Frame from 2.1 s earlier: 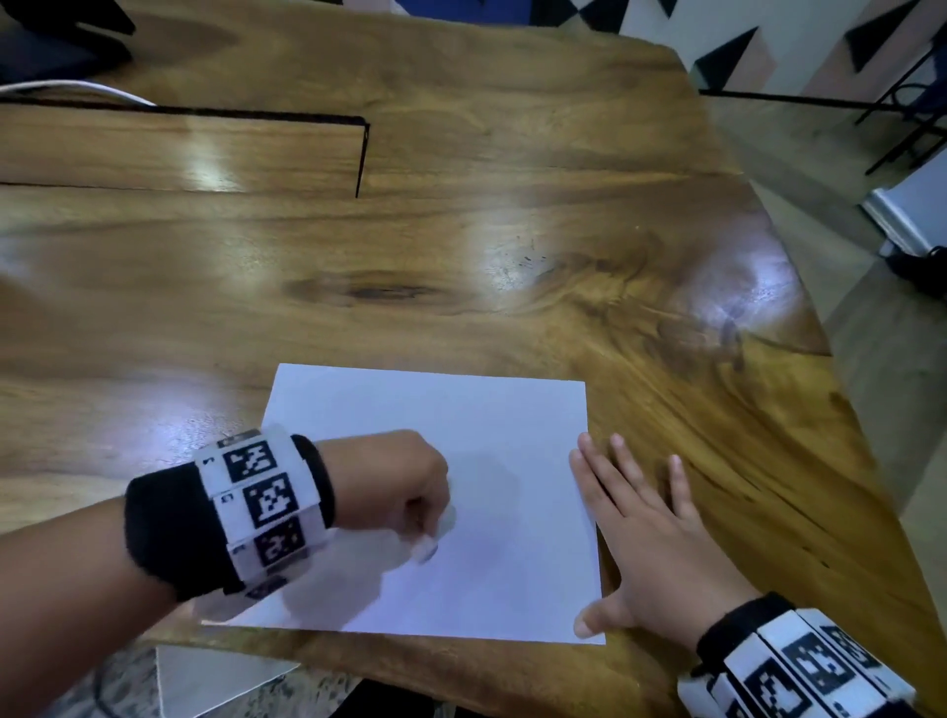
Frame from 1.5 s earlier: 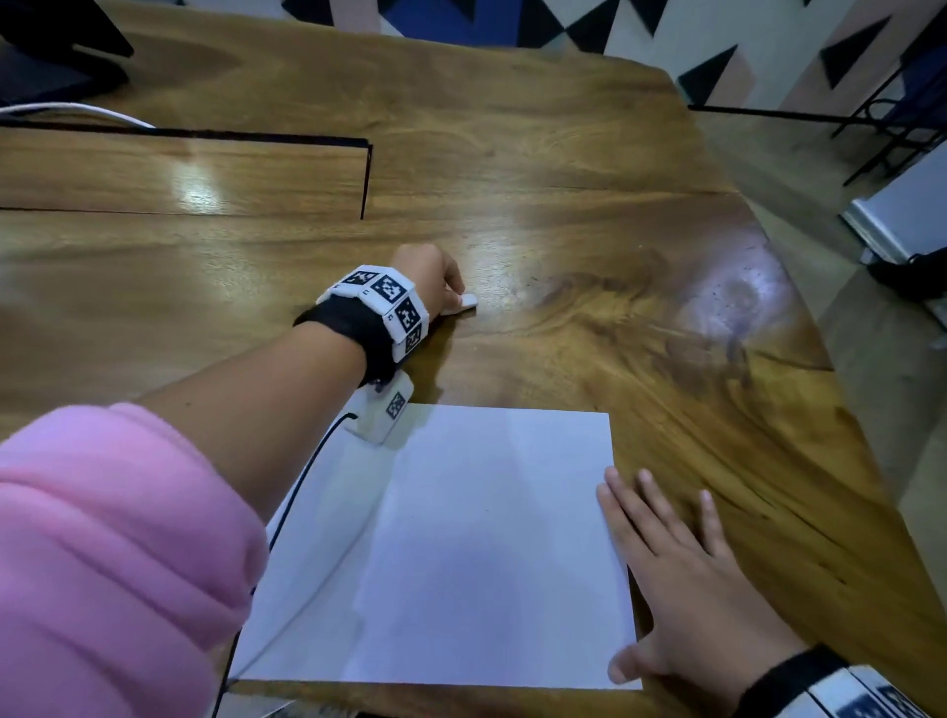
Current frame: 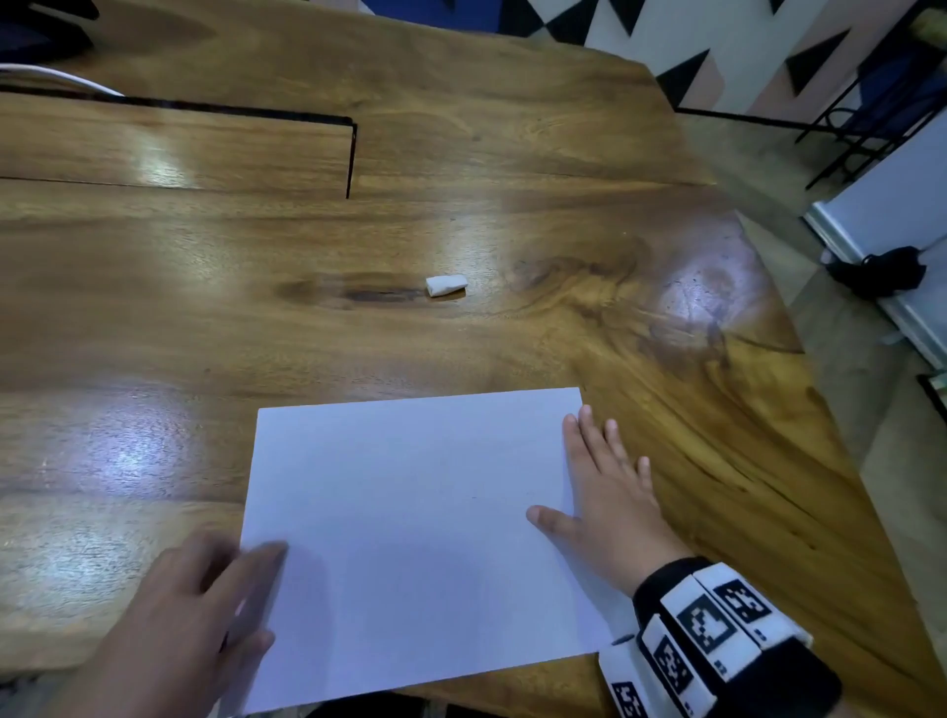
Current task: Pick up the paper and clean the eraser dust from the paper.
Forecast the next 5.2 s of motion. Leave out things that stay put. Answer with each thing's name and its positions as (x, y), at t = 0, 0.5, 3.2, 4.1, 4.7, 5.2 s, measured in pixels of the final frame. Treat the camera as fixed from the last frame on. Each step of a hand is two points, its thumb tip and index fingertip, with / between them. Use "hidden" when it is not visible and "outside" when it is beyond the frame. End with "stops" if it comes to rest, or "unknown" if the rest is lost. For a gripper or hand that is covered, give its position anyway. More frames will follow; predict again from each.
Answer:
white sheet of paper: (422, 540) (416, 552) outside outside outside outside
left hand: (268, 661)/(282, 567) (240, 712)/outside outside outside outside outside
right hand: (525, 496)/(571, 405) (511, 507)/(556, 410) outside (232, 622)/(209, 621) (226, 654)/(219, 636) outside

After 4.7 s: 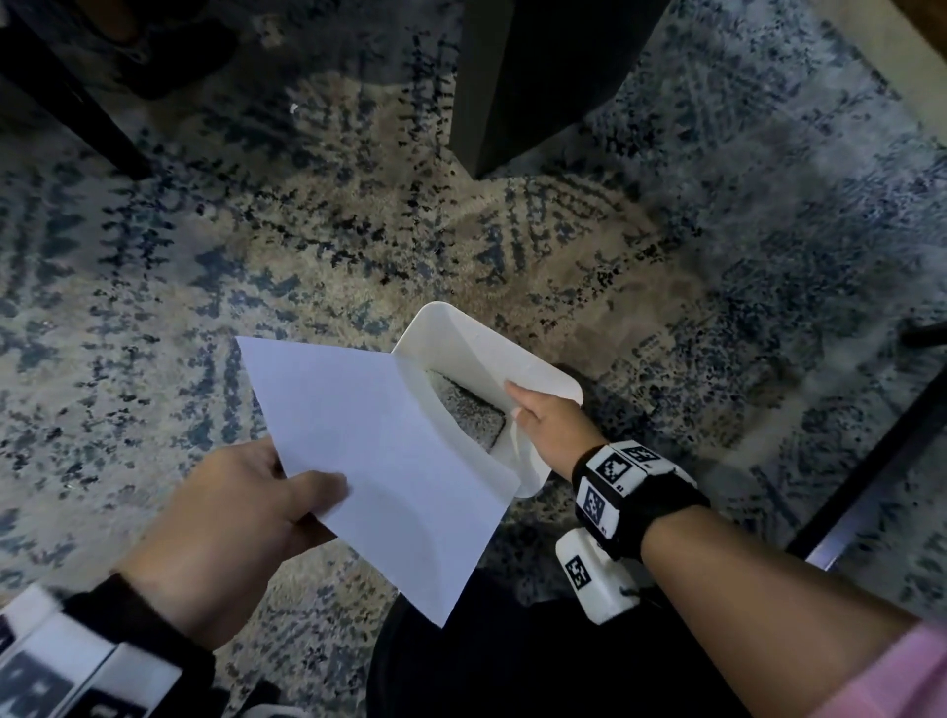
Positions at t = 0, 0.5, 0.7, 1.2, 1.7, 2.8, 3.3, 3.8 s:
white sheet of paper: (388, 456) (402, 455) (406, 451) (386, 463) (381, 463) (363, 463) (385, 445) (375, 462)
left hand: (348, 473)/(364, 452) (381, 481)/(405, 453) (369, 483)/(390, 456) (351, 500)/(375, 459) (349, 506)/(379, 439) (355, 525)/(344, 444) (361, 506)/(380, 440) (328, 510)/(353, 448)
right hand: (515, 406)/(507, 381) (406, 450)/(402, 405) (429, 431)/(433, 385) (375, 459)/(371, 395) (337, 437)/(331, 362) (468, 381)/(470, 350) (299, 466)/(299, 373) (394, 475)/(393, 398)

